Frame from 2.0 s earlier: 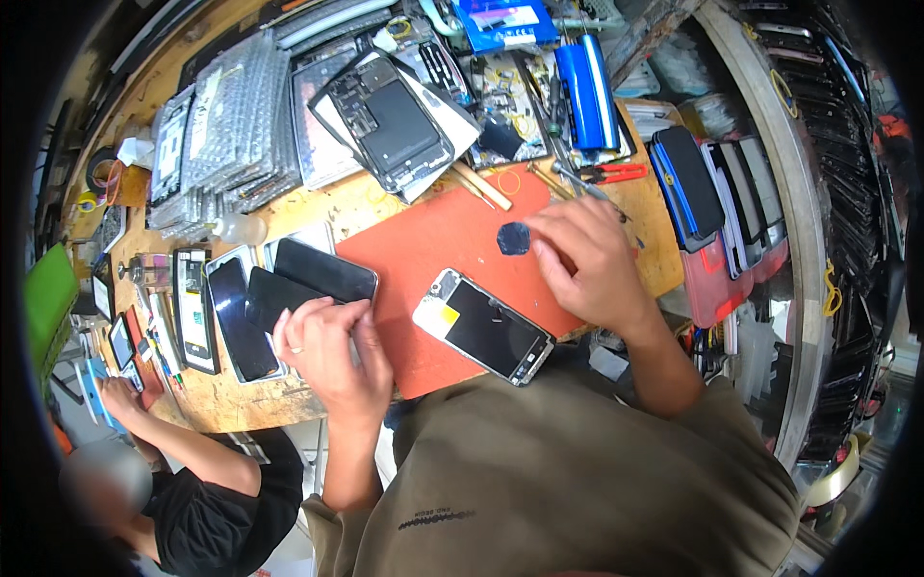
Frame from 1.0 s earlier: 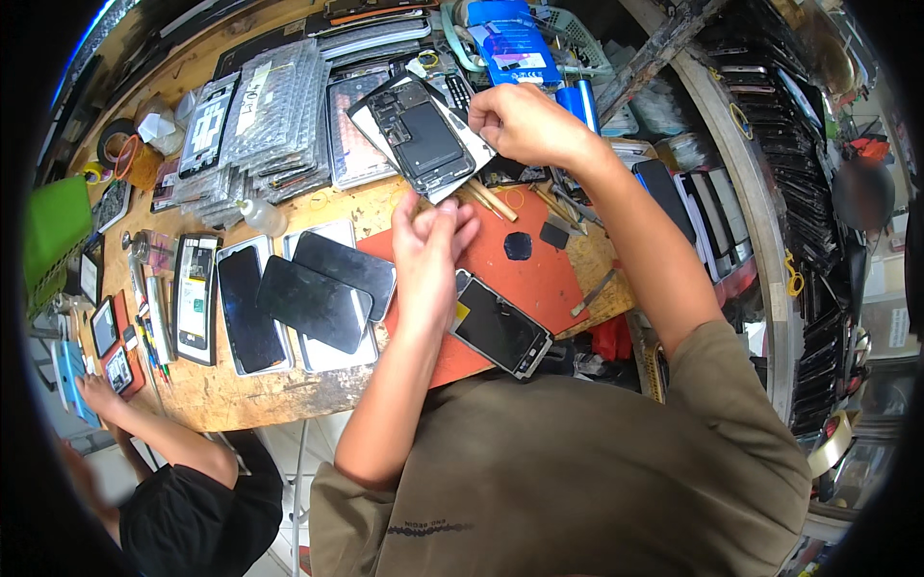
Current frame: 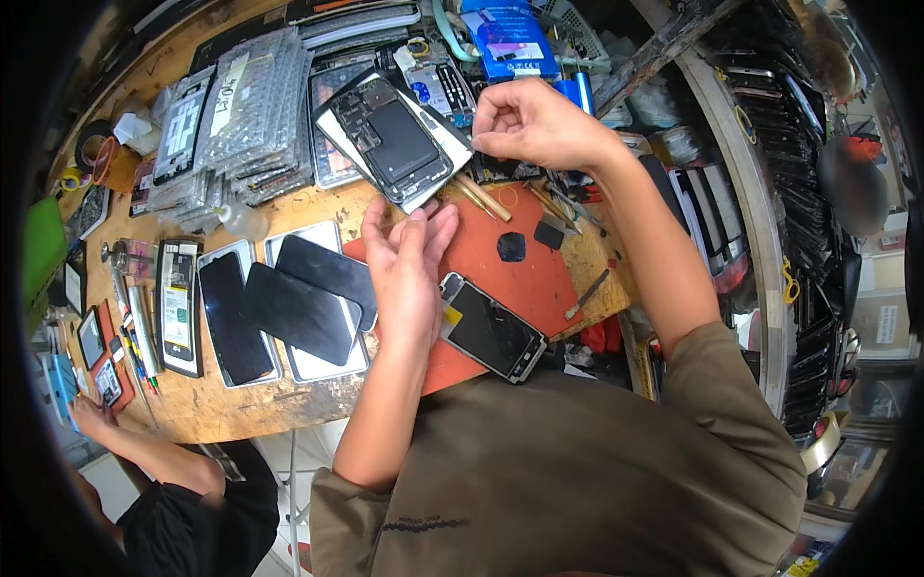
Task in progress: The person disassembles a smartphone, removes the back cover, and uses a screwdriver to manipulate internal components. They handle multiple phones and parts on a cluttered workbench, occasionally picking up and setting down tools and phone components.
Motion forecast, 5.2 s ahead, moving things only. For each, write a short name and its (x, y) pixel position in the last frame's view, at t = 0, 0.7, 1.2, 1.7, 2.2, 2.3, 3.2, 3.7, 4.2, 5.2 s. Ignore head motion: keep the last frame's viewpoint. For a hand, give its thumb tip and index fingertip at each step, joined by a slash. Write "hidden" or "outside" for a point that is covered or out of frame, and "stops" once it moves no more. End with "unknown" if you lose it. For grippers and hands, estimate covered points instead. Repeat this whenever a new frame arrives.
brass screwdriver: (550, 203) (550, 203) (550, 203) (550, 203) (543, 199) (537, 196) (502, 132) (497, 126) (497, 235) (471, 283)
left hand: (412, 210)/(388, 198) (430, 345)/(426, 317) (436, 344)/(432, 306) (433, 347)/(428, 308) (424, 348)/(426, 310) (426, 348)/(426, 310) (437, 349)/(434, 312) (441, 347)/(435, 313) (440, 336)/(437, 312) (438, 327)/(432, 314)
right hand: (472, 149)/(477, 143) (443, 292)/(436, 281) (443, 289)/(436, 278) (560, 201)/(560, 200) (552, 198)/(554, 191) (545, 199)/(546, 191) (493, 136)/(486, 99) (490, 128)/(485, 96) (493, 226)/(492, 194) (464, 277)/(461, 251)

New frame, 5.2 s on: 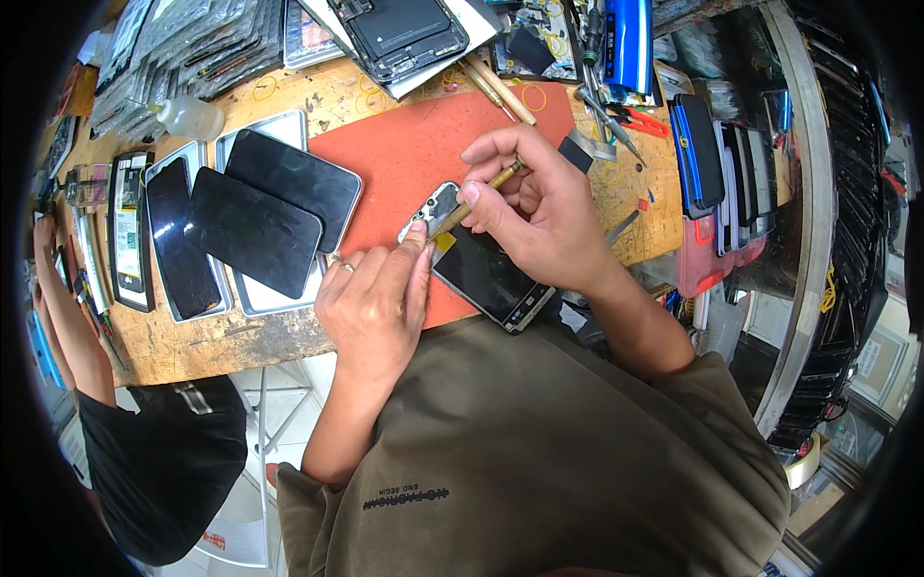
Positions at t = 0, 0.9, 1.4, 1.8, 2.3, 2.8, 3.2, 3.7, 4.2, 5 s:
brass screwdriver: (474, 201) (536, 29) (492, 198) (476, 205) stops
right hand: (465, 191)/(465, 157) (524, 20)/outside (484, 192)/(486, 155) (465, 197)/(471, 167) stops

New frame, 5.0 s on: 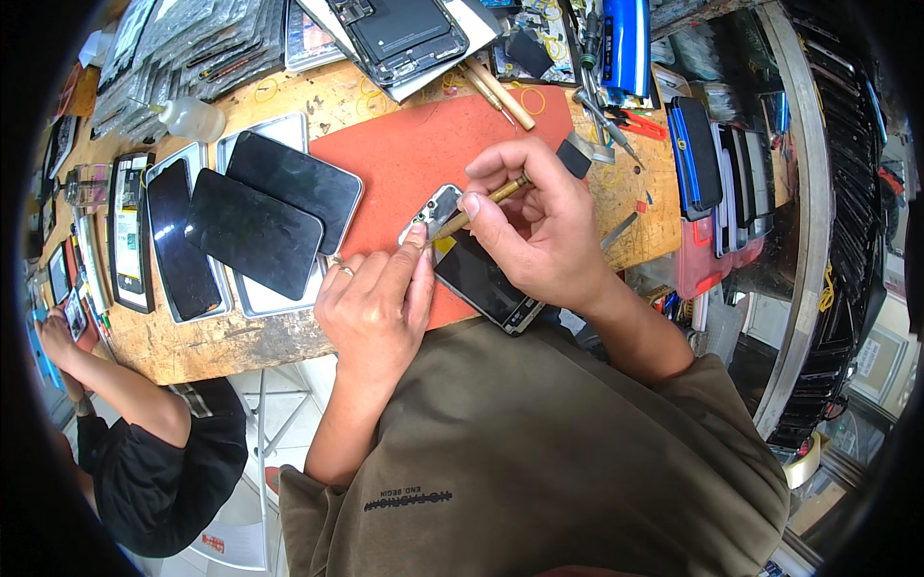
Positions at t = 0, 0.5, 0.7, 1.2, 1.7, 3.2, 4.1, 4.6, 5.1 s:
right hand: (466, 202)/(470, 168) (464, 204)/(469, 168) (463, 203)/(468, 166) (464, 204)/(466, 168) (462, 204)/(467, 168) (443, 218)/(412, 184) (446, 204)/(399, 150) (450, 218)/(457, 139) (459, 209)/(460, 147)

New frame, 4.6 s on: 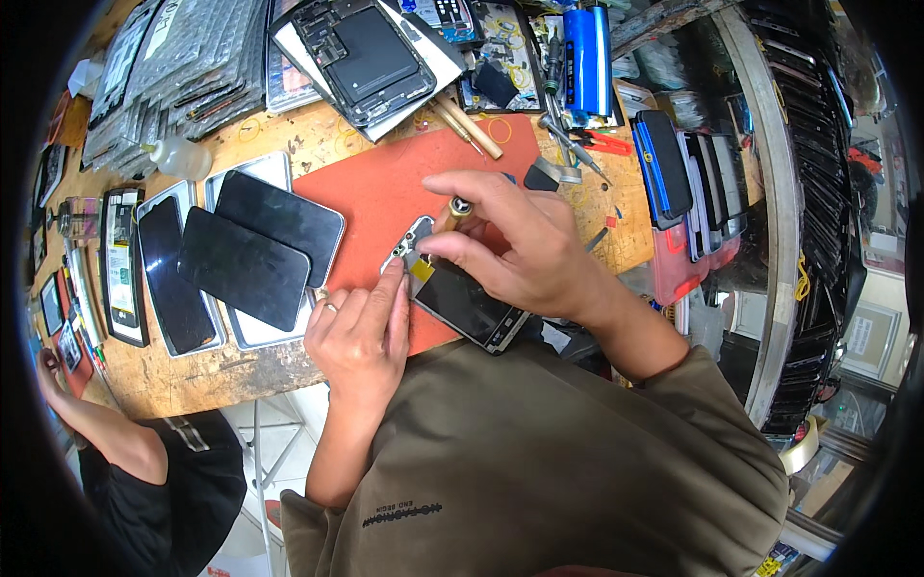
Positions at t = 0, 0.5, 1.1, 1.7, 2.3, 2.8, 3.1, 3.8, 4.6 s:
brass screwdriver: (446, 225) (444, 238) (442, 239) (443, 237) (430, 227) hidden hidden hidden (467, 220)
left hand: (400, 285)/(396, 261) (399, 287)/(395, 263) (394, 288)/(393, 276) (394, 287)/(396, 275) (397, 289)/(396, 274) (398, 290)/(397, 277) (400, 291)/(396, 275) (399, 293)/(396, 278) (299, 228)/(298, 201)
right hand: (428, 247)/(430, 174) (435, 239)/(433, 182) (432, 236)/(432, 183) (433, 232)/(434, 186) (427, 238)/(418, 199) (414, 261)/(380, 230) (414, 263)/(370, 226) (414, 270)/(381, 236) (455, 220)/(456, 154)

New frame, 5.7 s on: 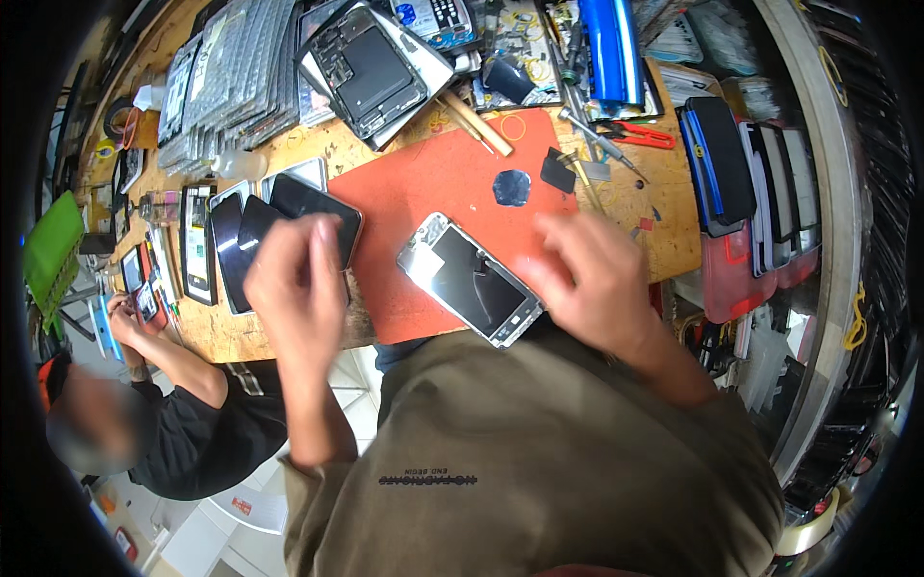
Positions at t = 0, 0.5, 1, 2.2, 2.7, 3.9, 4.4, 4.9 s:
phone screen assembly with yellow sticker: (471, 278) (458, 292) (441, 296) (428, 322) (424, 319) (469, 282) (540, 186) (583, 137)
opened blue phone body: (362, 71) (362, 71) (362, 71) (362, 71) (362, 71) (362, 71) (362, 71) (366, 43)
left hand: (329, 228)/(332, 233) (429, 316)/(437, 296) (415, 315)/(420, 311) (449, 339)/(430, 312) (440, 342)/(426, 312) (456, 291)/(441, 255) (360, 78)/(321, 66) (397, 55)/(295, 29)
right hand: (525, 272)/(539, 213) (491, 370)/(504, 260) (456, 307)/(445, 283) (457, 333)/(457, 319) (457, 323)/(455, 317) (511, 270)/(508, 258) (591, 231)/(585, 216) (570, 197)/(562, 180)

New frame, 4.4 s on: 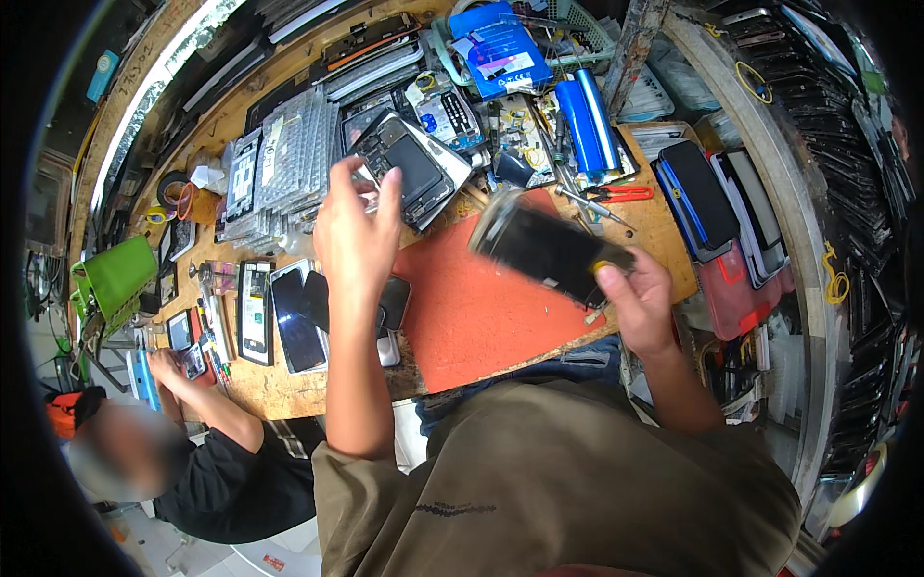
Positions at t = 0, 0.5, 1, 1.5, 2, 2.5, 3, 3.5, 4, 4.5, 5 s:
phone screen assembly with yellow sticker: (549, 251) (589, 204) (586, 206) (584, 210) (582, 211) (578, 213) (533, 235) (490, 225) (509, 234) stops
opened blue phone body: (403, 163) (400, 147) (399, 150) (395, 152) (388, 146) (317, 121) (326, 126) (352, 140) (348, 160) (337, 169) (487, 344)
white panel holding small parts: (422, 169) (422, 169) (423, 204) (408, 194) (400, 180) (409, 167) stops
left hand: (401, 176)/(368, 167) (424, 156)/(340, 133) (414, 163)/(336, 122) (398, 164)/(357, 105) (405, 167)/(367, 107) (287, 105)/(309, 80) (278, 116)/(337, 88) (311, 132)/(348, 105) (313, 150)/(344, 129) (298, 159)/(333, 131) (476, 386)/(470, 295)
right hand: (592, 277)/(586, 266) (573, 255)/(566, 242) (569, 258)/(561, 243) (568, 260)/(561, 246) (568, 262)/(562, 244) (566, 262)/(559, 248) (556, 273)/(551, 253) (514, 228)/(496, 181) (423, 187)/(405, 128) (429, 168)/(414, 135) (562, 234)/(570, 208)

